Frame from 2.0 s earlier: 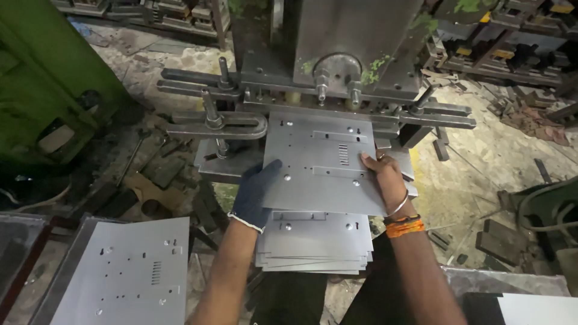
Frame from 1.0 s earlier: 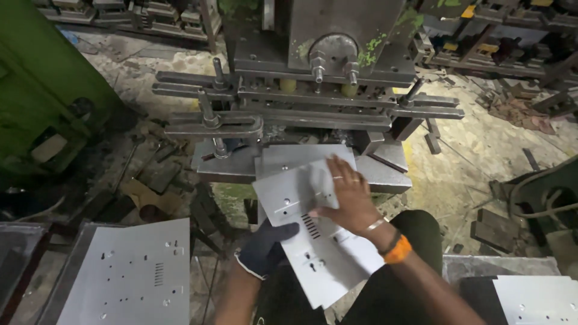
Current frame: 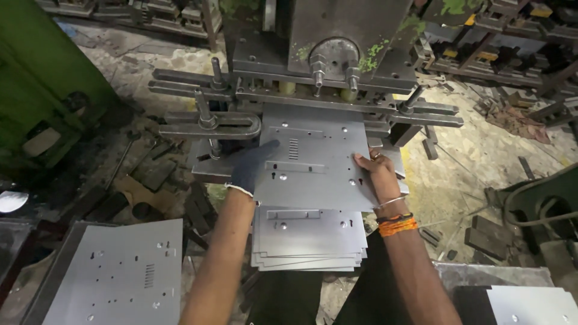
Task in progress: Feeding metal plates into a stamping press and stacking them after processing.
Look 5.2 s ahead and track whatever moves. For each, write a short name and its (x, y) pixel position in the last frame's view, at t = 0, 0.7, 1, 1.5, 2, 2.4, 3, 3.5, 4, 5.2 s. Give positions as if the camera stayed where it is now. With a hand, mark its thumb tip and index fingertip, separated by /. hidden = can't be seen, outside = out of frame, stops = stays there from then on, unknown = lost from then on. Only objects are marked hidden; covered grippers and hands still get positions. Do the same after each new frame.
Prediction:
perforated metal plate: (315, 157) (315, 165) (318, 193) (312, 218) stops
perforated metal plate: (125, 280) (125, 280) (125, 280) (125, 280) (120, 288) (195, 258) (323, 157) (323, 158) (326, 183) (314, 157)
left hand: (274, 144)/(277, 138) (243, 162)/(252, 155) (222, 180)/(228, 174) (131, 246)/(130, 237) (112, 305)/(64, 313) (129, 270)/(146, 253) (284, 153)/(286, 149) (283, 147)/(285, 144) (259, 159)/(284, 153) (275, 143)/(280, 138)
right hand: (358, 156)/(355, 153) (358, 161)/(355, 158) (361, 184)/(365, 175) (215, 255)/(212, 242) (168, 300)/(166, 290) (262, 286)/(255, 264) (369, 157)/(366, 162) (365, 154)/(364, 159) (358, 168)/(367, 159) (358, 153)/(352, 146)

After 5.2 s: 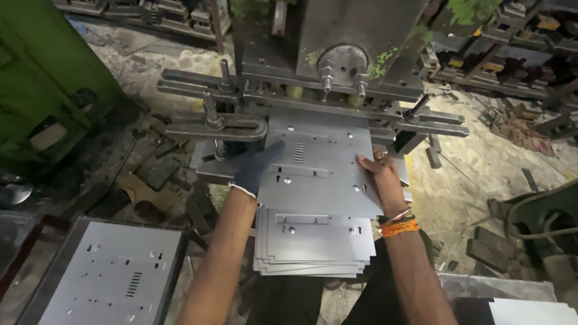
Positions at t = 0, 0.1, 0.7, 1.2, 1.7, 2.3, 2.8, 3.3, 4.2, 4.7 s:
perforated metal plate: (319, 162) (318, 163) (320, 168) (307, 223) stops
perforated metal plate: (112, 280) (112, 280) (112, 280) (112, 280) (116, 281) (158, 261) (295, 209) (320, 162) (320, 167) (326, 223)
left hand: (282, 147)/(286, 142) (280, 146)/(283, 141) (230, 167)/(241, 161) (101, 236)/(101, 240) (100, 277)/(56, 285) (98, 270)/(102, 285) (252, 221)/(257, 209) (279, 151)/(283, 151) (279, 163)/(282, 159) (285, 210)/(302, 206)
right hand: (362, 160)/(357, 152) (360, 159)/(355, 150) (364, 161)/(370, 157) (290, 199)/(286, 193) (191, 308)/(196, 301) (191, 285)/(187, 276) (343, 218)/(342, 203) (364, 163)/(362, 160) (355, 164)/(368, 157) (309, 214)/(319, 161)

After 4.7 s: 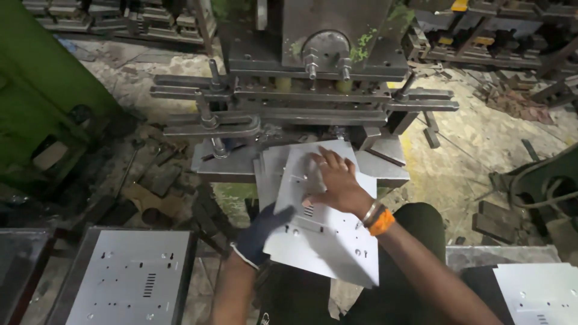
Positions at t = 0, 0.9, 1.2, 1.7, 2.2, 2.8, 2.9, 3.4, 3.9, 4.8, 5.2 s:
perforated metal plate: (325, 212) (311, 152) (307, 153) (306, 192) stops
perforated metal plate: (128, 284) (128, 284) (128, 284) (128, 284) (127, 286) (136, 295) (131, 293) (141, 264) (306, 176) (308, 158) (310, 190)
left hand: (282, 203)/(299, 198) (268, 149)/(276, 148) (246, 142)/(255, 141) (160, 206)/(166, 205) (99, 292)/(67, 307) (77, 318)/outside (63, 315)/outside (72, 279)/(100, 300) (268, 194)/(271, 186) (264, 157)/(268, 157) (250, 171)/(286, 171)
right hand: (307, 205)/(311, 152) (351, 149)/(355, 149) (344, 149)/(342, 146) (350, 170)/(363, 152) (192, 269)/(192, 259) (190, 310)/(192, 304) (185, 311)/(188, 306) (190, 282)/(192, 283) (356, 180)/(355, 172) (346, 152)/(347, 145) (343, 172)/(344, 151)

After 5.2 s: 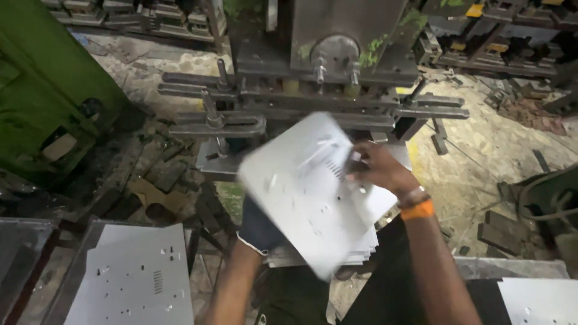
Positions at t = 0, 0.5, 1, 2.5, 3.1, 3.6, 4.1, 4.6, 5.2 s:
perforated metal plate: (316, 191) (327, 213) (322, 155) (309, 199) stops
perforated metal plate: (135, 285) (135, 285) (135, 285) (135, 285) (142, 283) (137, 273) (245, 211) (321, 157) (315, 157)
left hand: (257, 169)/(292, 172) (294, 215)/(305, 197) (284, 139)/(293, 135) (76, 298)/(73, 287) (88, 306)/(83, 311) (73, 276)/(67, 295) (181, 238)/(189, 224) (280, 163)/(284, 163) (271, 161)/(273, 158)
right hand: (350, 175)/(352, 154) (327, 197)/(343, 162) (362, 152)/(360, 153) (196, 266)/(199, 249) (194, 297)/(196, 294) (184, 299)/(187, 299) (290, 220)/(298, 207) (368, 165)/(365, 159) (360, 165)/(355, 160)

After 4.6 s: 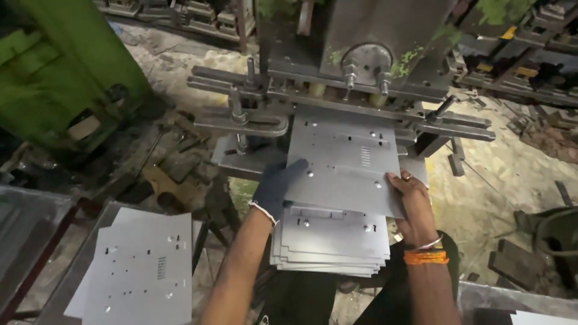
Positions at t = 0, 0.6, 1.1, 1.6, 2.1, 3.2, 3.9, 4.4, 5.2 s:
perforated metal plate: (344, 162) (338, 162) (338, 165) (335, 231) (351, 201) (337, 161) (335, 199) stops
left hand: (303, 164)/(307, 164) (295, 160)/(297, 158) (296, 161)/(300, 158) (265, 184)/(303, 180) (319, 193)/(332, 183) (276, 168)/(281, 158) (183, 226)/(198, 199) (93, 307)/(79, 308) (88, 301)/(87, 304)
right hand: (392, 175)/(389, 170) (383, 175)/(379, 170) (378, 174)/(383, 167) (341, 199)/(341, 152) (388, 189)/(404, 174) (379, 164)/(377, 155) (264, 224)/(270, 203) (192, 293)/(190, 293) (188, 297)/(191, 297)

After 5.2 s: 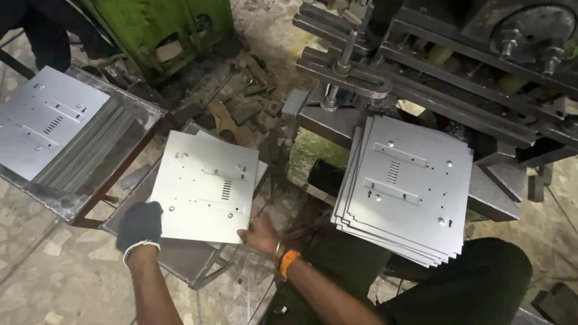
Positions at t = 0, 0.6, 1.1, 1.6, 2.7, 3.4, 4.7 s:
perforated metal plate: (206, 188) (307, 186) (440, 166) (438, 143) (441, 164) (456, 189) (439, 154)
left hand: (158, 209)/(155, 211) (240, 204)/(246, 187) (401, 157)/(405, 151) (399, 117)/(399, 114) (390, 127)/(393, 129) (412, 182)/(419, 167) (384, 149)/(387, 143)
right hand: (238, 233)/(240, 233) (347, 260)/(344, 233) (487, 192)/(482, 180) (488, 161)/(483, 161) (471, 181)/(474, 172) (504, 197)/(540, 187) (484, 170)/(482, 166)

